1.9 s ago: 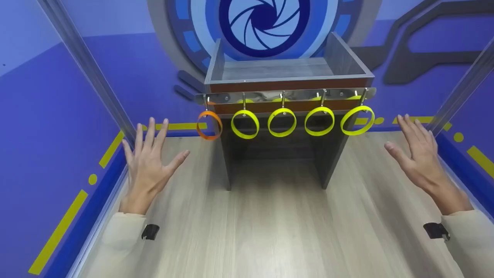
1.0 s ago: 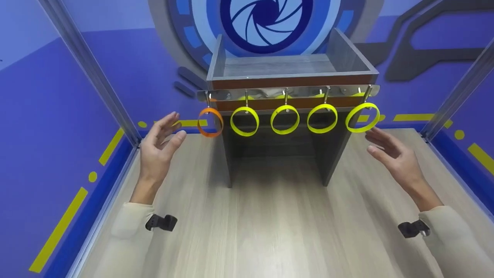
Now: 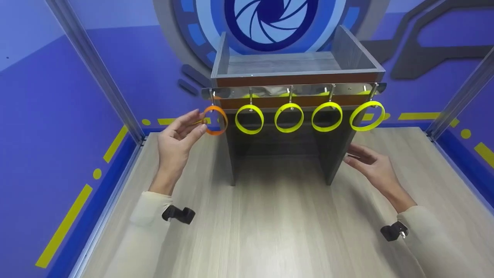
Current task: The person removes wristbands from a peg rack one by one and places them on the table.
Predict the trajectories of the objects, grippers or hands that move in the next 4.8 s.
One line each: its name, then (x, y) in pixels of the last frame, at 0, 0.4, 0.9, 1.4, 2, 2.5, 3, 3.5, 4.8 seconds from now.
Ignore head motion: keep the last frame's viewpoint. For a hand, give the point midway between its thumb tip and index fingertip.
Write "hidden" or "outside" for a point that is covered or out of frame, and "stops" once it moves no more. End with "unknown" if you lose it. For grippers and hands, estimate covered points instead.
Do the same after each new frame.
orange wristband: (215, 120) (214, 121) (216, 122) (215, 121) (208, 114) (187, 124) (193, 150) (203, 171) (214, 194)
left hand: (205, 123) (209, 124) (211, 127) (208, 125) (198, 116) (176, 125) (185, 151) (197, 171) (210, 192)

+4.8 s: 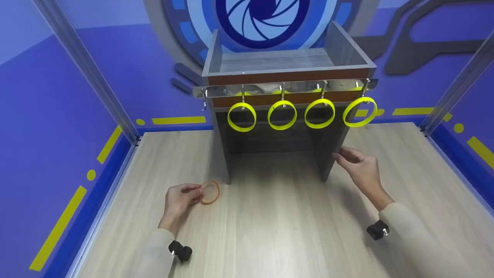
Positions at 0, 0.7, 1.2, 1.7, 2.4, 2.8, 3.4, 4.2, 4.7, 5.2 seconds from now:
yellow wristband: (242, 117) (242, 117) (242, 117) (242, 117) (242, 116) (245, 117) (244, 116) (232, 123) (215, 142) (201, 159)
left hand: (205, 191) (203, 189) (209, 170) (218, 152) (233, 131) (235, 126) (234, 123) (221, 131) (206, 148) (193, 164)

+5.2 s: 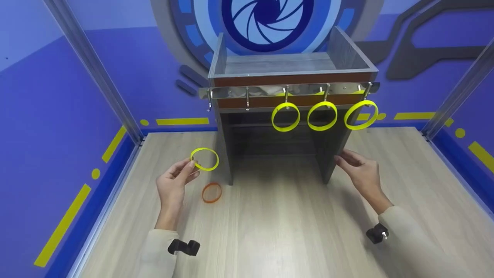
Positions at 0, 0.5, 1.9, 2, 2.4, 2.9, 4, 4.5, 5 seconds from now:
yellow wristband: (205, 159) (192, 171) (193, 193) stops
left hand: (196, 165) (185, 176) (188, 191) (190, 189) (200, 175) (218, 160) (253, 140) (267, 132) (275, 129)

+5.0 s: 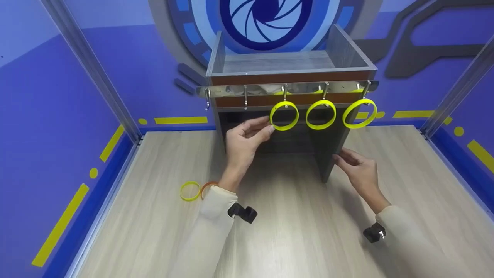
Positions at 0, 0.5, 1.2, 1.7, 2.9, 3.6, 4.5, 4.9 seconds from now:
yellow wristband: (284, 116) (283, 116) (283, 113) (282, 111) (254, 124) (236, 143) (201, 173) (177, 180)
left hand: (273, 127) (276, 127) (274, 121) (271, 119) (245, 132) (229, 150) (194, 179) (171, 187)

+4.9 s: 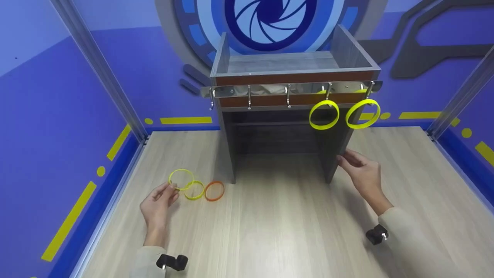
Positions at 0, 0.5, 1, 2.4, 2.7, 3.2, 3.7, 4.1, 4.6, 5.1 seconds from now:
yellow wristband: (181, 179) (170, 188) (171, 192) stops
left hand: (176, 186) (166, 195) (166, 198) (205, 169) (216, 165) (229, 160) (244, 157) (256, 153) (268, 151) (280, 145)

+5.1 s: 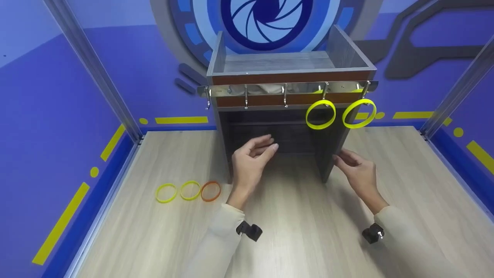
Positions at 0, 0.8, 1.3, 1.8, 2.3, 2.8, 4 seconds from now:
yellow wristband: (320, 114) (320, 114) (321, 114) (323, 115) (323, 114) (302, 123) (228, 160)
left hand: (277, 145) (294, 133) (309, 125) (312, 122) (310, 119) (289, 127) (219, 162)

